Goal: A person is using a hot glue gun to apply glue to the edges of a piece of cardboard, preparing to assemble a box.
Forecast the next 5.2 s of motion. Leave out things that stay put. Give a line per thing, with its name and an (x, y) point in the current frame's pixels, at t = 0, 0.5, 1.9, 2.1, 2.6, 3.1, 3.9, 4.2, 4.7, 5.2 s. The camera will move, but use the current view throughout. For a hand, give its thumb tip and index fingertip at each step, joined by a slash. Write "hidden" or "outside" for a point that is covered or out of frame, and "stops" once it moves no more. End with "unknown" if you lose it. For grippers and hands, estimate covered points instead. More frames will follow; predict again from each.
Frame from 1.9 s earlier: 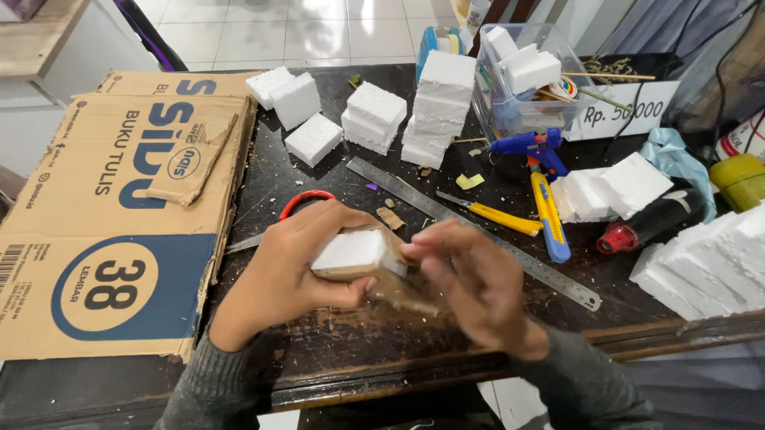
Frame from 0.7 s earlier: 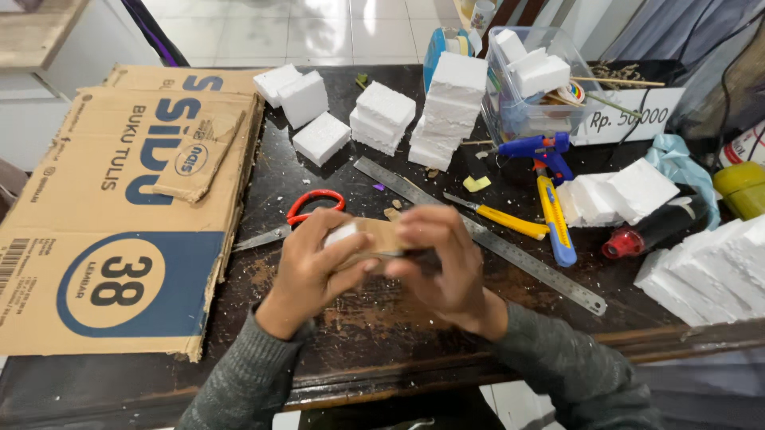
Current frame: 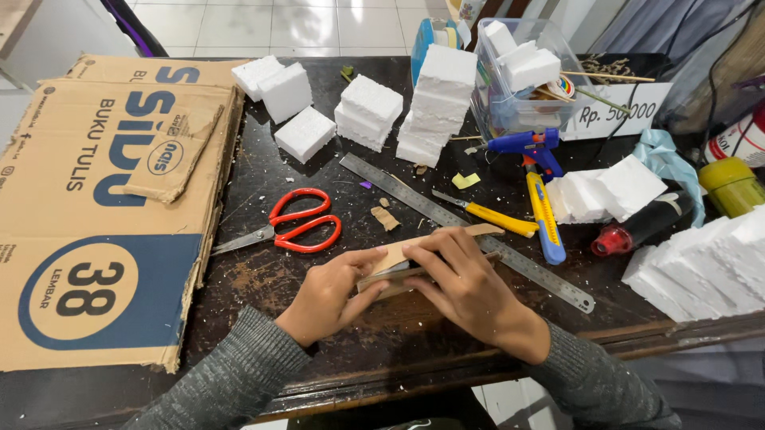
cardboard box with foam insert: (406, 260) (417, 255) (429, 252) (429, 256) (430, 258) (413, 266) (433, 259) (433, 261) (441, 260) (433, 259)
left hand: (388, 285)/(366, 277) (387, 279)/(396, 264) (389, 276)/(391, 269) (388, 276)/(384, 275) (388, 276)/(389, 269) (412, 278)/(396, 274) (414, 272)/(397, 277) (415, 268)/(394, 274) (416, 274)/(397, 280) (407, 274)/(390, 280)
right hand: (407, 279)/(405, 251) (406, 276)/(405, 264) (406, 253)/(431, 271) (407, 261)/(428, 277) (409, 254)/(441, 273) (407, 243)/(420, 259) (449, 270)/(453, 258) (447, 266)/(450, 253) (454, 236)/(443, 223) (423, 156)/(476, 91)

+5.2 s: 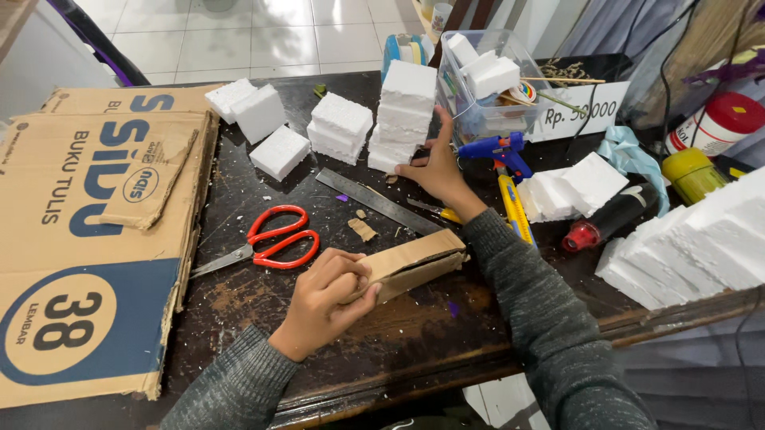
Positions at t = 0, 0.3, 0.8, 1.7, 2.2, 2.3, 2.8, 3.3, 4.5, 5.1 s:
blue tape dispenser: (409, 50) (416, 76) (416, 76) (415, 90) stops
tall stack of white foam blocks: (402, 116) (384, 110) (377, 108) stops
short strip of masking tape: hidden hidden hidden hidden hidden hidden (423, 93) (421, 102) (425, 101) (422, 115)
left hand: (379, 282)/(363, 289) (378, 284)/(352, 296) (378, 285)/(352, 295) (376, 286)/(353, 298) (375, 284)/(353, 296) (376, 283)/(354, 295) (374, 282)/(350, 294) (374, 282)/(352, 293) (382, 283)/(379, 280) (396, 276)/(380, 278)
right hand: (395, 166)/(441, 101) (383, 163)/(413, 106) (376, 159)/(409, 104) (432, 86)/(439, 103) (426, 78)/(429, 81) (427, 80)/(437, 77) (426, 100)/(429, 103) (421, 110)/(421, 113) (428, 110)/(432, 114) (429, 120)/(432, 122)

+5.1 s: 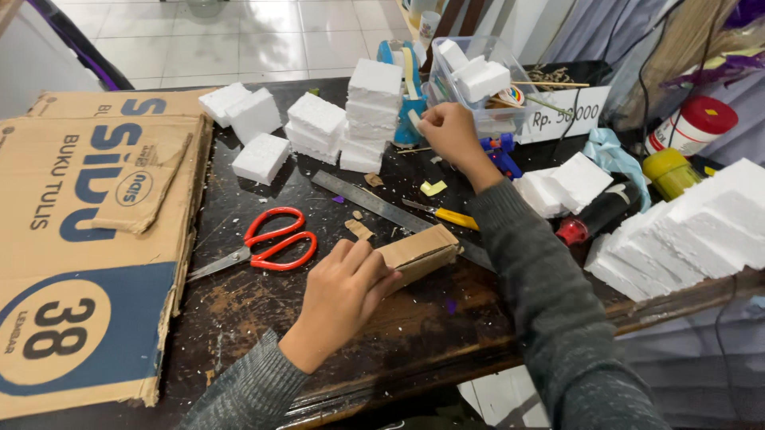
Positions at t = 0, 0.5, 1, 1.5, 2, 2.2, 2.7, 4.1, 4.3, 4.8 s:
cardboard box with foam insert: (410, 256) (411, 255) (409, 257) (410, 266) (417, 260) (419, 259) (410, 262) (373, 280) (375, 281) (362, 247)
short strip of masking tape: (415, 118) (443, 257) (435, 255) (441, 266) (434, 255) (432, 253) hidden hidden hidden (395, 200)
left hand: (395, 273)/(379, 275) (394, 276)/(398, 262) (395, 275)/(398, 265) (402, 285)/(407, 275) (404, 275)/(402, 270) (406, 278)/(403, 273) (398, 276)/(403, 268) (363, 320)/(344, 266) (367, 321)/(346, 264) (339, 291)/(313, 247)
right hand: (421, 123)/(424, 125) (444, 247)/(452, 270) (430, 246)/(442, 267) (421, 248)/(452, 278) (442, 270)/(436, 274) (435, 268)/(434, 275) (426, 273)/(415, 245) (370, 290)/(357, 270) (377, 285)/(363, 264) (513, 183)/(526, 155)

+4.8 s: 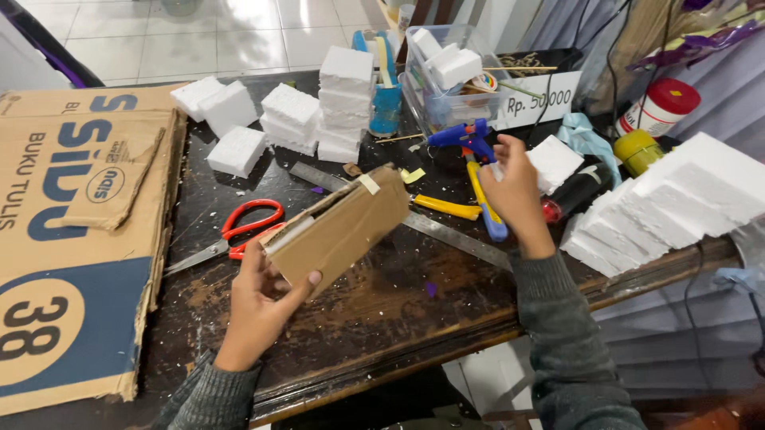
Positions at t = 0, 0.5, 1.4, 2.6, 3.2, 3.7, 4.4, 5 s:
cardboard box with foam insert: (338, 232) (354, 204) (396, 179) (394, 176) (395, 176) (393, 177) (344, 220) (346, 226)
blue hot glue gun: (466, 137) (454, 137) (451, 196) (439, 197) (444, 193) (450, 184) (453, 134) (459, 132)
short strip of masking tape: (369, 184) (382, 158) (434, 137) (435, 134) (437, 134) (435, 133) (379, 178) (385, 187)
left hand: (316, 275)/(290, 233) (340, 243)/(307, 206) (385, 219)/(362, 175) (388, 221)/(365, 177) (388, 223)/(366, 177) (383, 221)/(362, 176) (324, 266)/(295, 220) (324, 268)/(301, 229)
right hand: (486, 166)/(499, 139) (456, 154)/(468, 138) (452, 204)/(452, 196) (447, 207)/(459, 196) (450, 205)/(462, 191) (457, 197)/(472, 184) (464, 153)/(462, 131) (468, 156)/(468, 131)

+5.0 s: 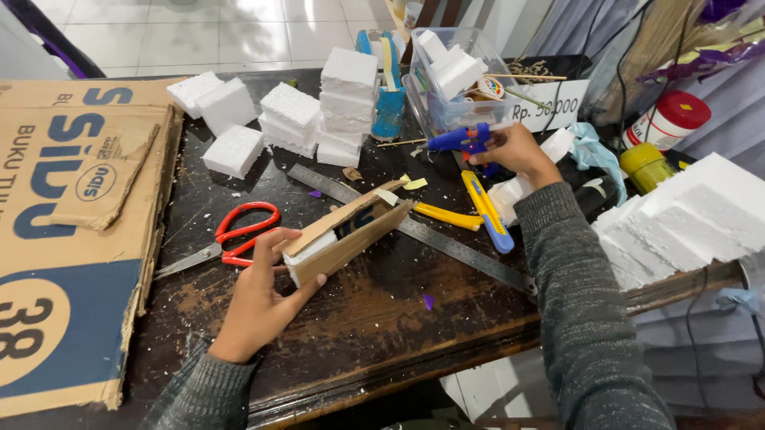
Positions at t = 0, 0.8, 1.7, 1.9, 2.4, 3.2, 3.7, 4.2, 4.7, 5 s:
cardboard box with foam insert: (344, 235) (341, 246) (351, 242) (353, 240) (368, 235) stops
short strip of masking tape: (386, 196) (399, 209) hidden hidden hidden (411, 228) (408, 224) (401, 217) stops
left hand: (320, 278)/(297, 237) (333, 287)/(315, 242) (333, 273)/(318, 263) (331, 272)/(316, 263) (342, 266)/(323, 276) (342, 266)/(323, 276) (344, 266)/(323, 275) (342, 264)/(319, 276) (343, 269)/(319, 279) (335, 272)/(318, 280)
right hand: (471, 164)/(473, 138) (343, 261)/(330, 246) (414, 234)/(373, 208) (403, 231)/(384, 203) (409, 234)/(389, 222) (408, 241)/(404, 224) (412, 233)/(406, 227) (409, 231)/(406, 232) (401, 238)/(407, 212) (396, 81)/(392, 81)

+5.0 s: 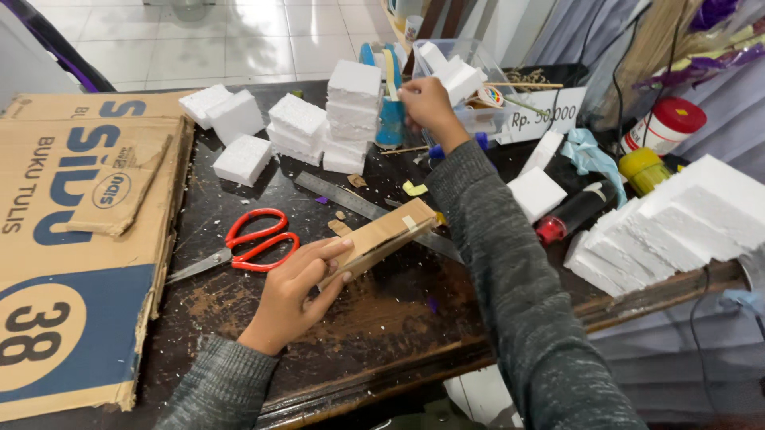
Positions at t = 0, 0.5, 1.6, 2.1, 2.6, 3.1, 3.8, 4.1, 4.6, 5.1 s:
short strip of masking tape: hidden hidden (402, 110) (378, 128) (333, 262) stops
left hand: (345, 273)/(329, 281) (343, 273)/(329, 271) (338, 272)/(327, 267) (335, 273)/(321, 266) (336, 279)/(316, 275) (337, 286)/(316, 278) (335, 277)/(325, 265) stops
right hand: (401, 92)/(397, 91) (401, 86)/(412, 91) (407, 117)/(410, 122) (383, 139)/(386, 142) (331, 261)/(336, 271) (328, 265)/(344, 277) (333, 273)/(334, 275) (336, 273)/(335, 278) (335, 271)/(335, 281) (408, 244)/(413, 232)

